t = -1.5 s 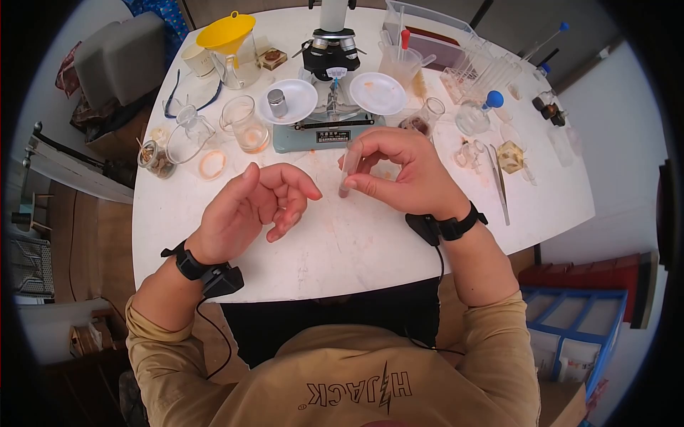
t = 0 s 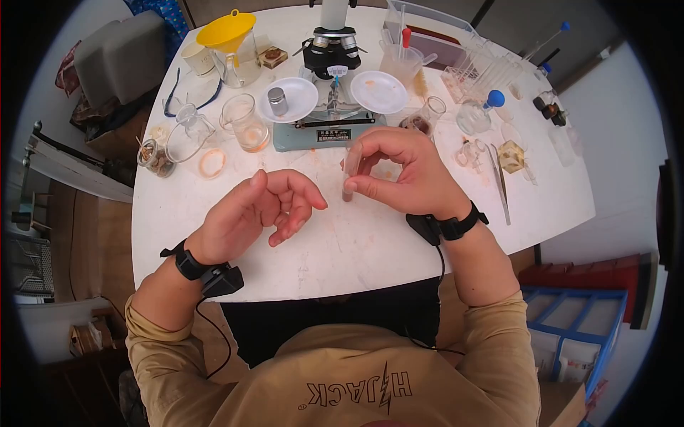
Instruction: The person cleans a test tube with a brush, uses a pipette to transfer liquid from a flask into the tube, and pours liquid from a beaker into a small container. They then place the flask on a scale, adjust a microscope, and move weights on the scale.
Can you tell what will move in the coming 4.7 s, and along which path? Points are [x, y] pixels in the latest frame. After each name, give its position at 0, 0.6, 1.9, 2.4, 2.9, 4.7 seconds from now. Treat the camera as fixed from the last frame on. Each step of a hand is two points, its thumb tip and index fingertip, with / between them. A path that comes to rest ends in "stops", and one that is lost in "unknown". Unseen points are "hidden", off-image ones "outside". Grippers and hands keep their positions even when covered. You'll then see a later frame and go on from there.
glass test tube: [352, 171] [351, 173] [350, 171] [356, 169] [421, 124] [470, 116]
right hand: [351, 183]/[359, 174] [351, 183]/[358, 174] [353, 179]/[356, 171] [356, 180]/[360, 171] [431, 119]/[425, 103] [490, 131]/[490, 125]

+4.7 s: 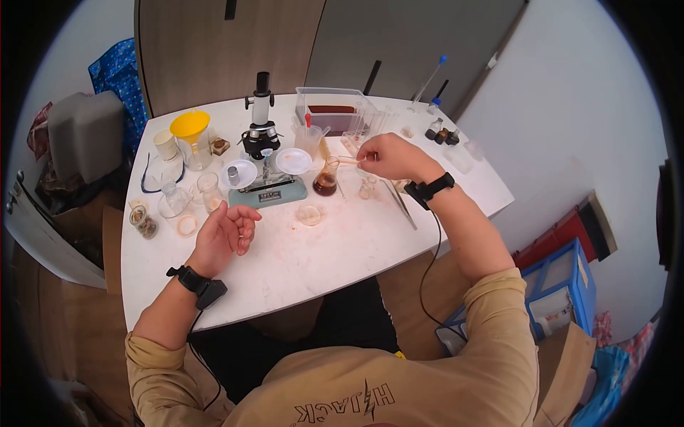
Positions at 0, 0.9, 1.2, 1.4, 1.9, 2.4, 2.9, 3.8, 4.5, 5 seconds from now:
glass test tube: [351, 160] [376, 134] [385, 108] [378, 110] [365, 122] [365, 125] [370, 123] hidden hidden hidden
right hand: [364, 165]/[366, 162] [376, 131]/[374, 132] [386, 105]/[388, 103] [377, 107]/[380, 104] [371, 122]/[371, 118] [371, 125]/[372, 125] [379, 117]/[384, 110] [380, 193]/[386, 179] [372, 186]/[375, 174] [372, 187]/[375, 177]

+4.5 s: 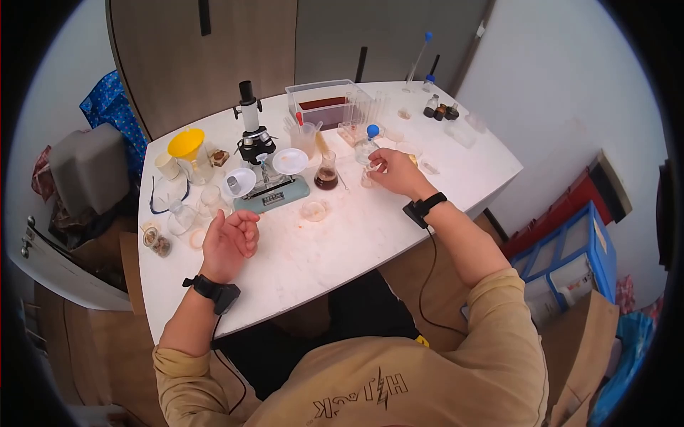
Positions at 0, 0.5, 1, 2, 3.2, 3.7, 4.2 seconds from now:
dropper pipette with red bulb: [300, 124] [300, 124] [300, 124] [300, 124] [346, 130] [334, 151] [334, 151]
right hand: [371, 174]/[373, 162] [371, 174]/[373, 165] [370, 175]/[372, 164] [312, 118]/[313, 109] [354, 122]/[352, 117] [340, 141]/[339, 139] [340, 141]/[339, 138]

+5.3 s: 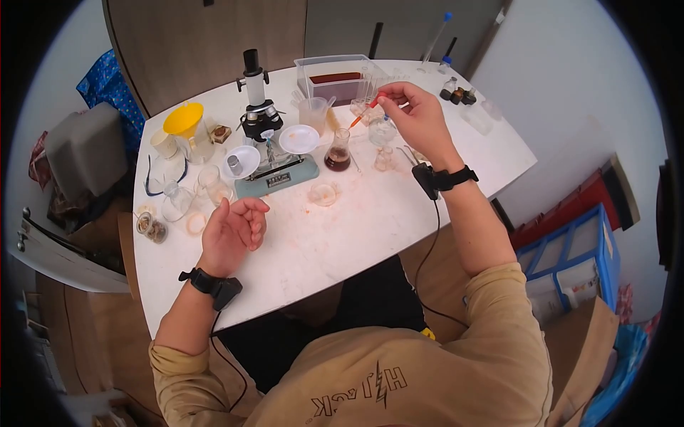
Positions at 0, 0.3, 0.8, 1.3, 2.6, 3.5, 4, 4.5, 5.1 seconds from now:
dropper pipette with red bulb: [363, 113] [361, 128] [341, 165] [364, 112] hidden [344, 132] stops
glass petri dish: [324, 193] [324, 193] [324, 193] [324, 193] [324, 193] [348, 188] hidden hidden hidden
right hand: [381, 101]/[380, 95] [380, 115]/[376, 109] [353, 153]/[350, 145] [380, 104]/[378, 97] [314, 169]/[324, 137] [347, 196]/[344, 167] [305, 179]/[323, 153] [300, 171]/[308, 149] [304, 188]/[315, 163]

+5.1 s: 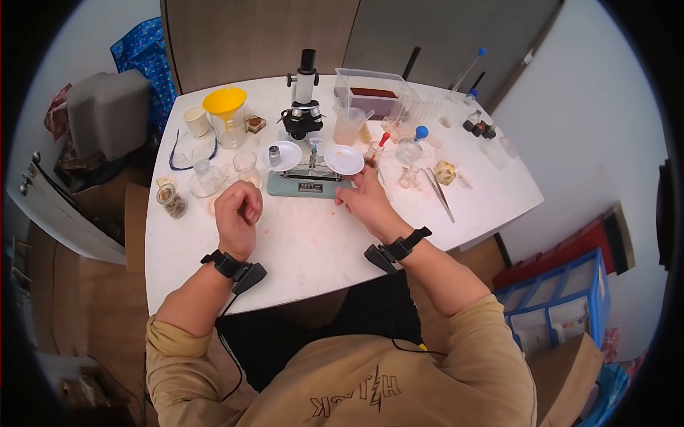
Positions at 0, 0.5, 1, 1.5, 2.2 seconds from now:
two-pan balance scale: [312, 173] [311, 194] [301, 208] [291, 212] [236, 214]
left hand: [237, 186]/[250, 208] [243, 193]/[256, 210] [239, 192]/[251, 210] [267, 268]/[256, 258] [275, 341]/[264, 318]
right hand: [337, 190]/[348, 169] [339, 234]/[346, 204] [348, 247]/[342, 213] [325, 241]/[309, 221] [270, 255]/[253, 241]

